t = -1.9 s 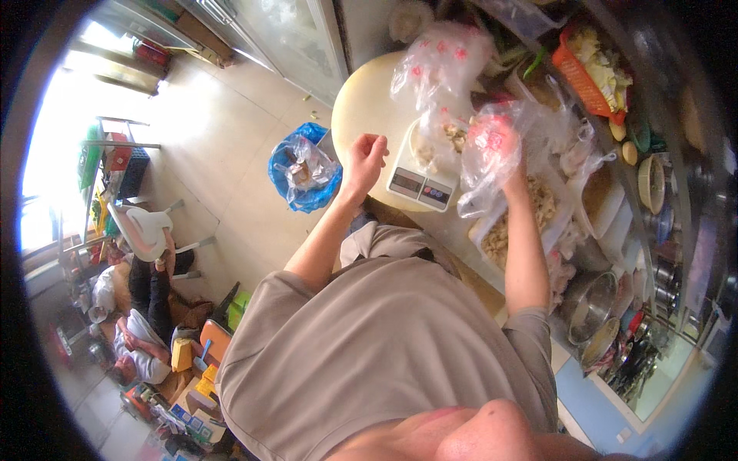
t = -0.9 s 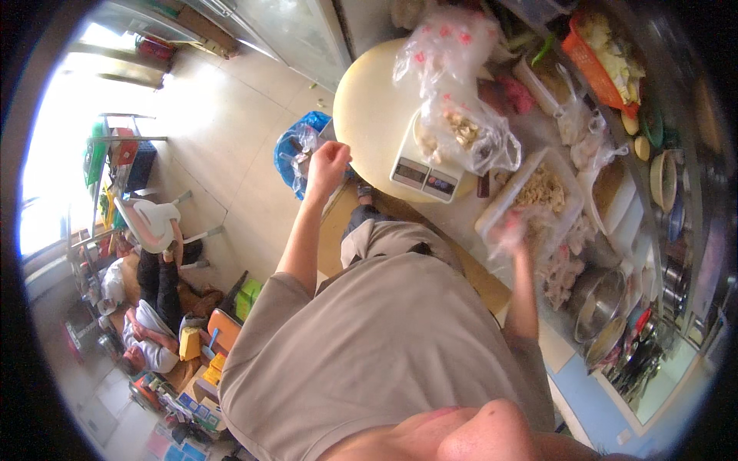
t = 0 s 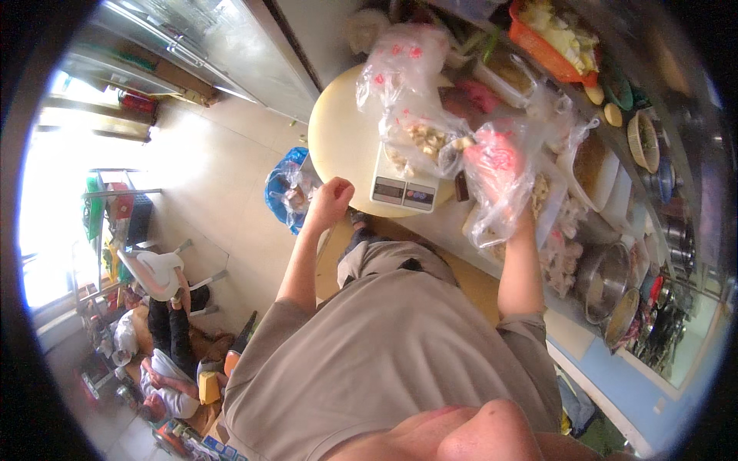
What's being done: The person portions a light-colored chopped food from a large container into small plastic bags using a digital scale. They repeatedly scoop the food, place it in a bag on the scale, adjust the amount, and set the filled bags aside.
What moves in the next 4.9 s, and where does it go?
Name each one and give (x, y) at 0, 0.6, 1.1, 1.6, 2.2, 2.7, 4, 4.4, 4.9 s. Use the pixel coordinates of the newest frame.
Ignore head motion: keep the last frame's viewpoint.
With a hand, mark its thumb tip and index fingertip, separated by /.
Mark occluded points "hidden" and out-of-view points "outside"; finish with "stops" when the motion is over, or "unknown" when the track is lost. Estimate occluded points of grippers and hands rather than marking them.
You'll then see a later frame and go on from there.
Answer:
small clear plastic bag of chopped food: (423, 141) (423, 141) (428, 145) (452, 165) (452, 147) (436, 156) (486, 150) (552, 116) (543, 114)
thin clear plastic bag with red print: (500, 179) (519, 233) (527, 235) stops
left hand: (350, 189)/(348, 189) (349, 191)/(348, 193) (399, 124)/(399, 128) (447, 122)/(452, 120) (397, 94)/(414, 95) (423, 113)/(415, 119) (424, 158)/(422, 147) (404, 175)/(407, 174) (404, 187)/(403, 187)
right hand: (478, 153)/(478, 143) (502, 220)/(506, 216) (472, 150)/(472, 147) (441, 130)/(448, 94) (473, 130)/(465, 110) (466, 137)/(454, 123) (506, 142)/(498, 144) (552, 129)/(561, 127) (536, 127)/(543, 130)

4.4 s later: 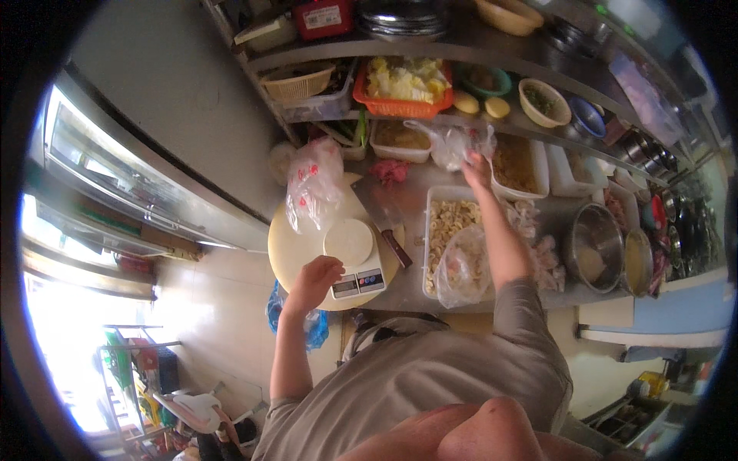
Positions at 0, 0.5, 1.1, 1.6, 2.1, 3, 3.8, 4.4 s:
small clear plastic bag of chopped food: (454, 148) (449, 151) (393, 167) stops
thin clear plastic bag with red print: (465, 265) (465, 265) (465, 265) (464, 261) (463, 271) (465, 246) (475, 232) (345, 240)
left hand: (337, 269)/(341, 267) (346, 278)/(348, 278) (331, 285)/(335, 287) (456, 276)/(454, 272) (464, 296)/(464, 255) (463, 244)/(454, 232) (441, 210)/(441, 212) (316, 231)/(313, 225)
right hand: (461, 158)/(470, 150) (449, 166)/(458, 164) (398, 147)/(398, 149) (463, 254)/(461, 256) (476, 280)/(469, 262) (475, 247)/(471, 240) (517, 230)/(517, 227) (382, 218)/(382, 218)

